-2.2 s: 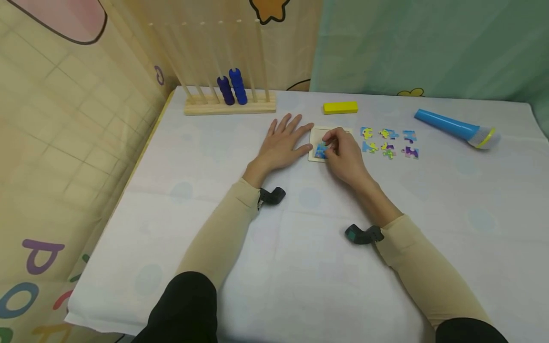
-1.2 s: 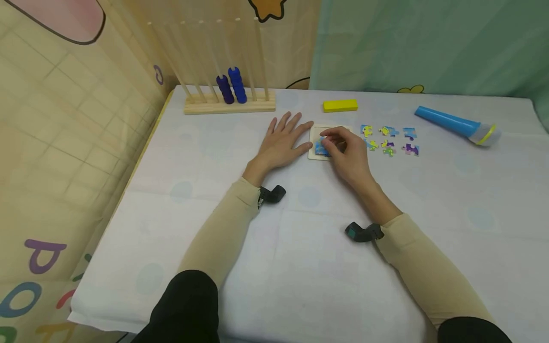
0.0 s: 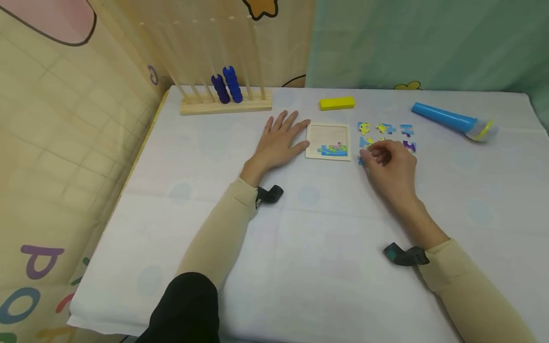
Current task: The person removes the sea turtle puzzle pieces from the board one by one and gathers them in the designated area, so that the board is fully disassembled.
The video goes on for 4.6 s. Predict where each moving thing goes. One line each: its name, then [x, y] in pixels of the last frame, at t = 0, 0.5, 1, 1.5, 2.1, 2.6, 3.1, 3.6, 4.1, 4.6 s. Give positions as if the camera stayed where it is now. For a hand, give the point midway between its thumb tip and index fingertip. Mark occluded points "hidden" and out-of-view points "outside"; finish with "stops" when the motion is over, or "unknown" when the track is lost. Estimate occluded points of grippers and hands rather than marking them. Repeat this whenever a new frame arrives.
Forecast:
right hand: [368, 150] [365, 153] [341, 140] [322, 149] [321, 149] [323, 148] [322, 148] [322, 147] [324, 145] [328, 139]

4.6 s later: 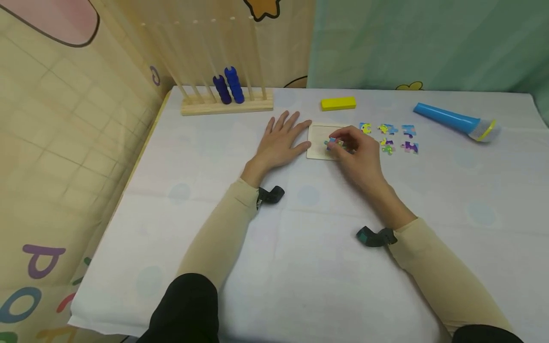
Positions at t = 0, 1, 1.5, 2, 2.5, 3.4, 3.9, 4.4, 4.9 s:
blue and green edge puzzle piece: [335, 144] [391, 163] stops
right hand: [329, 140] [392, 154] [391, 156] [389, 154] [396, 151] [335, 147] [336, 147] [337, 147] [340, 143]

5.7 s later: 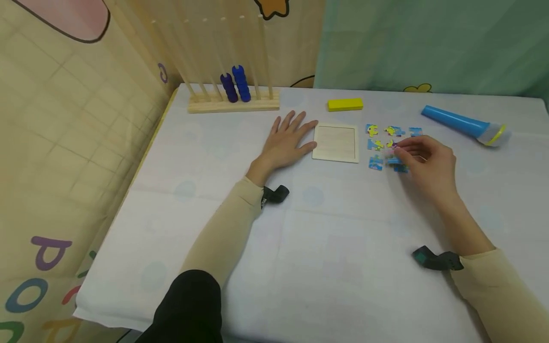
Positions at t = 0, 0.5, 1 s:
blue, green and pink corner puzzle piece: [394, 156] [424, 167] [425, 166]
right hand: [399, 145] [430, 154] [436, 157]

